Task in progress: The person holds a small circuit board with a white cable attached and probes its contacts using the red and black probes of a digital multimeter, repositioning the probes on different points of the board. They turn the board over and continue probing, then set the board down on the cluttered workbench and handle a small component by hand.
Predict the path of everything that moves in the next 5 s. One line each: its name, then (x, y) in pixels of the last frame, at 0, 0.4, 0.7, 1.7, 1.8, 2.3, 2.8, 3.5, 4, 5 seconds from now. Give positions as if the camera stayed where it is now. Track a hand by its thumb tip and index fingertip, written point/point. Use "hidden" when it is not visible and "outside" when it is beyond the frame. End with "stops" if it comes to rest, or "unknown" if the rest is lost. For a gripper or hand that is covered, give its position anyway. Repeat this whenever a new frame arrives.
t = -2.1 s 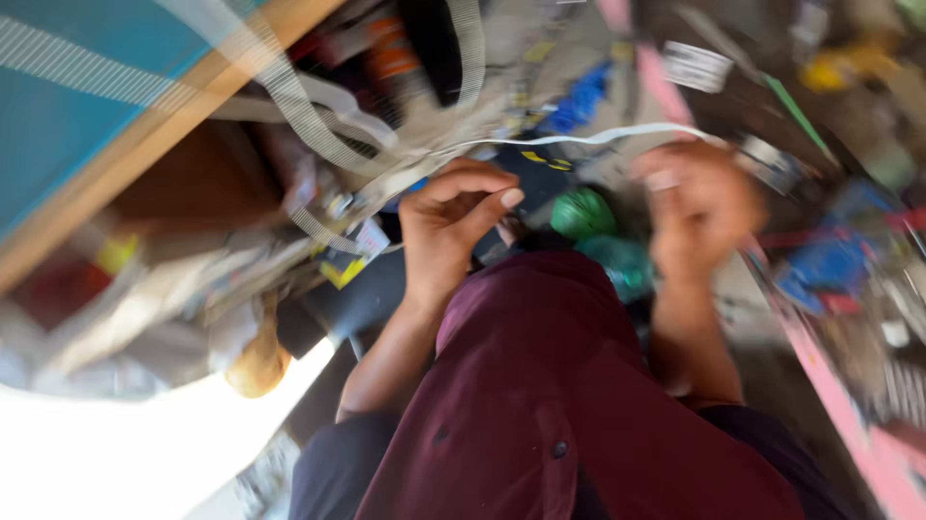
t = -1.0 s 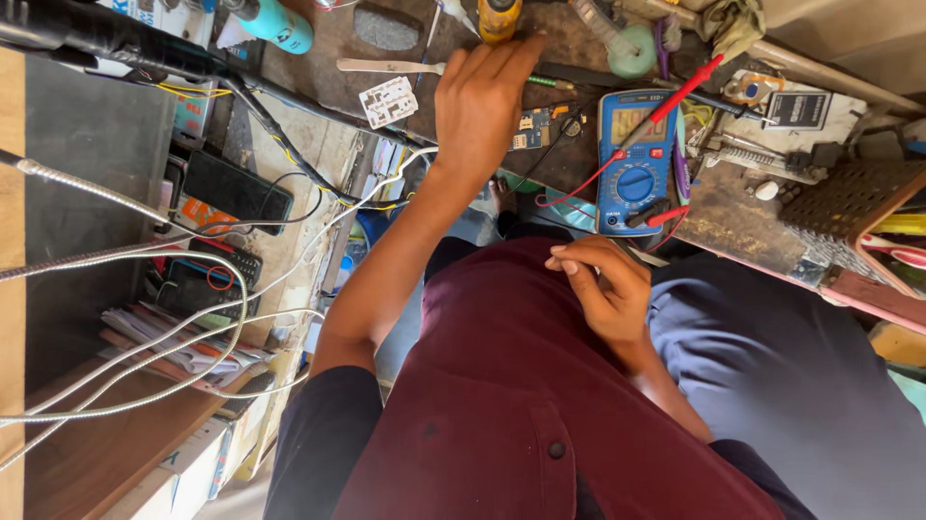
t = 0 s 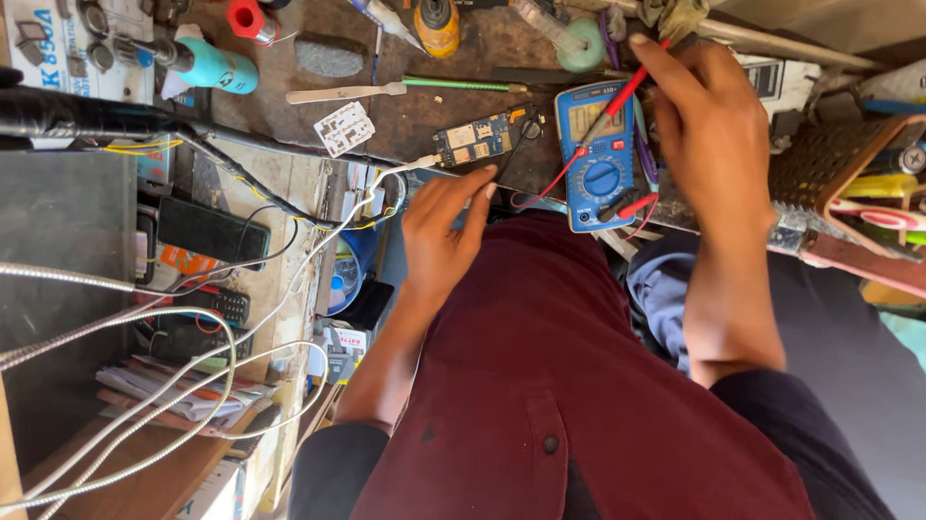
small blue circuit board: (476, 140) (476, 140) (476, 140) (472, 138) (475, 137) (477, 134) (462, 135) (470, 114) (468, 109) (456, 114)
white charging cable: (347, 221) (338, 224) (326, 231) (306, 231) (306, 231) (306, 231) (306, 231) (274, 209) hidden hidden
red multimeter probe: (619, 98) (633, 112) (660, 102) (516, 152) (503, 146) (498, 135) (485, 138) (499, 125) (491, 129) (477, 133)
black multimeter probe: hidden hidden hidden (433, 233) (431, 231) (437, 220) (372, 245) (338, 208) hidden hidden
left hand: (489, 186)/(489, 171) (438, 176)/(436, 159) (419, 183)/(415, 167) (454, 242)/(433, 226) (452, 241)/(430, 228) (453, 240)/(431, 229) (364, 235)/(380, 228) (335, 190)/(322, 179) unknown
right hand: (664, 99)/(650, 59) (668, 110)/(654, 84) (683, 108)/(672, 84) (507, 168)/(494, 151) (502, 162)/(493, 139) (501, 155)/(500, 131) (488, 154)/(492, 132) (489, 145)/(504, 117) (478, 142)/(498, 117) (465, 149)/(480, 121)

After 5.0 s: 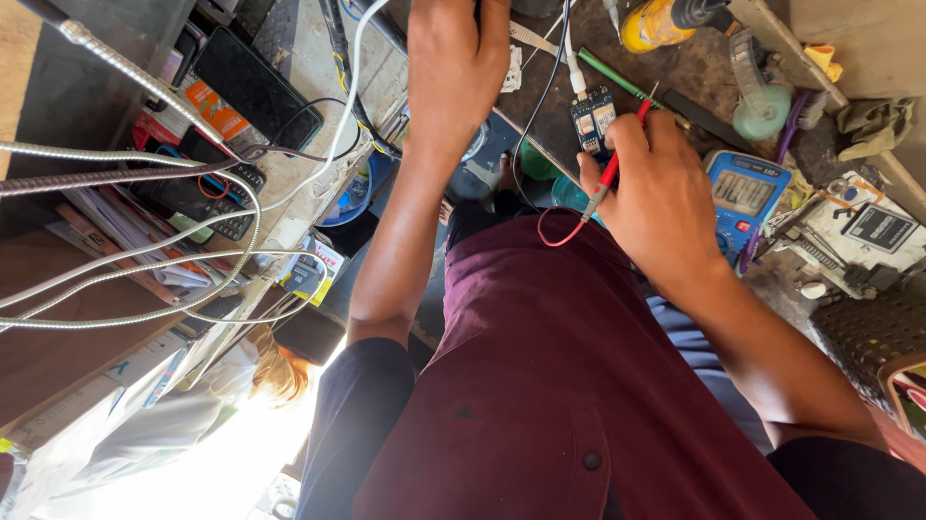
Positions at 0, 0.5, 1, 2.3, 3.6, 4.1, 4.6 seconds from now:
red multimeter probe: (616, 159) (624, 176) (702, 206) (638, 164) (710, 184) (694, 163) (688, 137)
black multimeter probe: hidden (456, 221) (531, 217) (501, 185) (530, 205) (541, 203) (540, 180)
right hand: (583, 162)/(616, 144) (589, 181)/(620, 158) (647, 185)/(664, 173) (597, 172)/(634, 148) (668, 165)/(672, 129) (659, 156)/(667, 128) (649, 135)/(652, 107)

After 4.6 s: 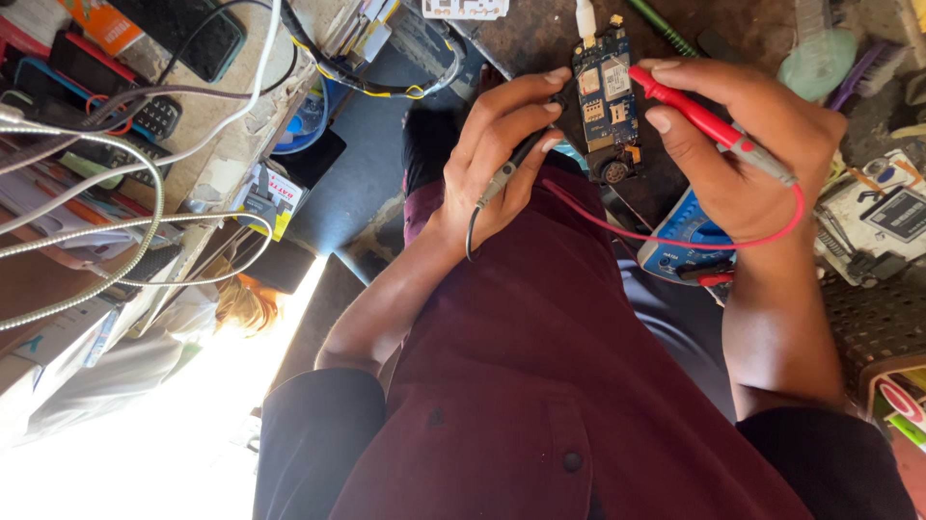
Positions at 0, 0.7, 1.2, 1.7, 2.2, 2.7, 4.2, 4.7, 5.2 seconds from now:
red multimeter probe: (709, 123) (681, 116) (671, 112) (669, 106) stops
black multimeter probe: (517, 156) (524, 121) (528, 124) (533, 124) stops
left hand: (563, 132)/(551, 108) (568, 99)/(556, 77) (571, 96)/(558, 72) (578, 94)/(562, 68) (582, 89)/(565, 66) stops
right hand: (659, 111)/(670, 77) (653, 110)/(661, 81) (648, 106)/(651, 78) (651, 98)/(656, 79) (652, 92)/(656, 70) (652, 92)/(655, 67) (644, 94)/(647, 61) (641, 92)/(643, 60) (637, 95)/(638, 59)

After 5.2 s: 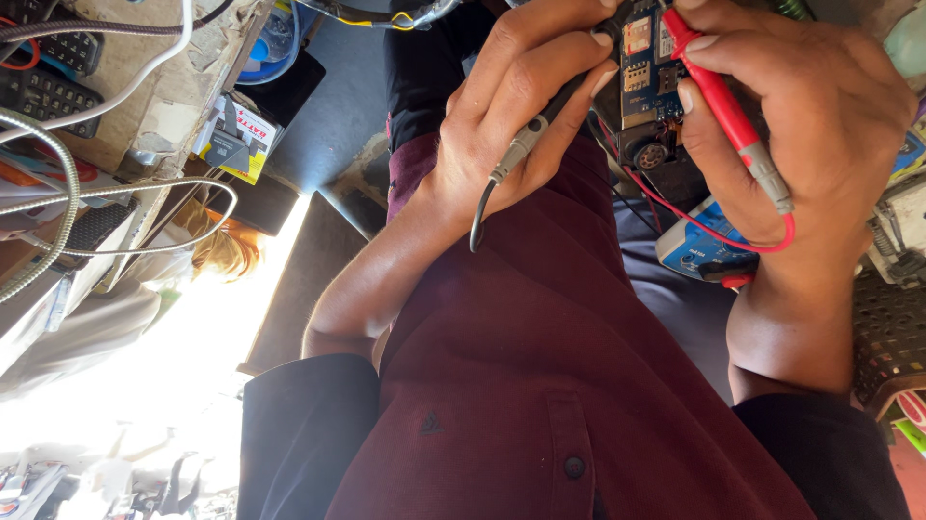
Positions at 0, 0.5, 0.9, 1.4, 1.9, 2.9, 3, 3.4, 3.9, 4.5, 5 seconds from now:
red multimeter probe: (723, 104) (723, 104) (716, 110) (664, 148) (670, 133) (692, 122) stops
black multimeter probe: (550, 110) (550, 110) (546, 113) (517, 115) (516, 110) (529, 112) stops
left hand: (614, 69)/(595, 38) (615, 66)/(597, 37) (608, 65)/(595, 37) (576, 69)/(576, 52) (569, 66)/(571, 51) (593, 72)/(584, 51) stops
right hand: (683, 85)/(694, 39) (681, 88)/(698, 37) (681, 87)/(697, 35) (643, 156)/(685, 78) (645, 151)/(686, 73) (672, 129)/(697, 72) (673, 129)/(697, 75) stops

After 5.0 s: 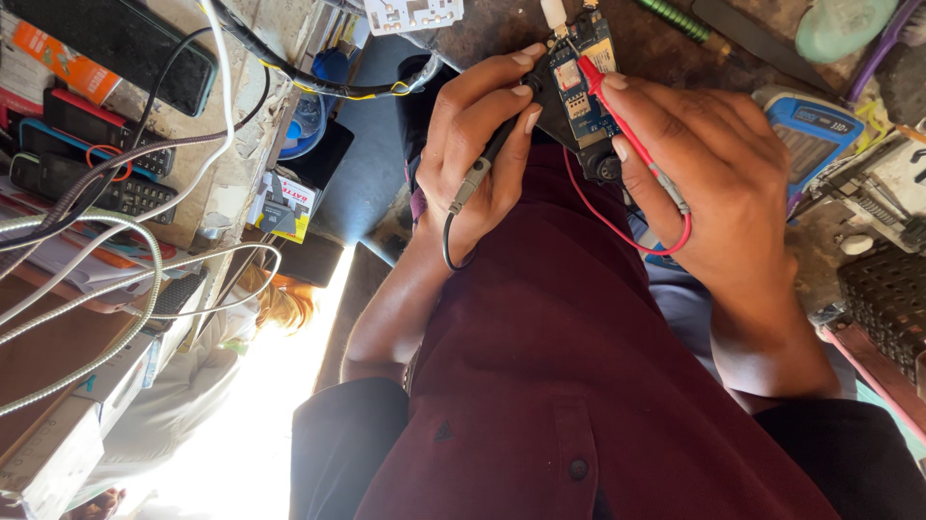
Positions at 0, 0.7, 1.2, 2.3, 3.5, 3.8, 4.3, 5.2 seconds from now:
red multimeter probe: (627, 130) (615, 136) (617, 142) (625, 137) (618, 138) (616, 140) (608, 146) (621, 134)
black multimeter probe: (492, 149) (476, 150) (477, 153) (488, 150) (480, 155) (474, 154) (471, 145) (482, 144)
left hand: (539, 105)/(524, 91) (516, 108)/(504, 98) (515, 108)/(507, 99) (533, 110)/(522, 95) (527, 111)/(514, 98) (521, 108)/(508, 99) (509, 108)/(497, 98) (525, 104)/(515, 91)
right hand: (616, 135)/(615, 91) (610, 143)/(611, 88) (609, 142)/(611, 91) (618, 139)/(611, 85) (613, 143)/(605, 90) (613, 146)/(609, 92) (603, 153)/(604, 96) (619, 137)/(611, 85)

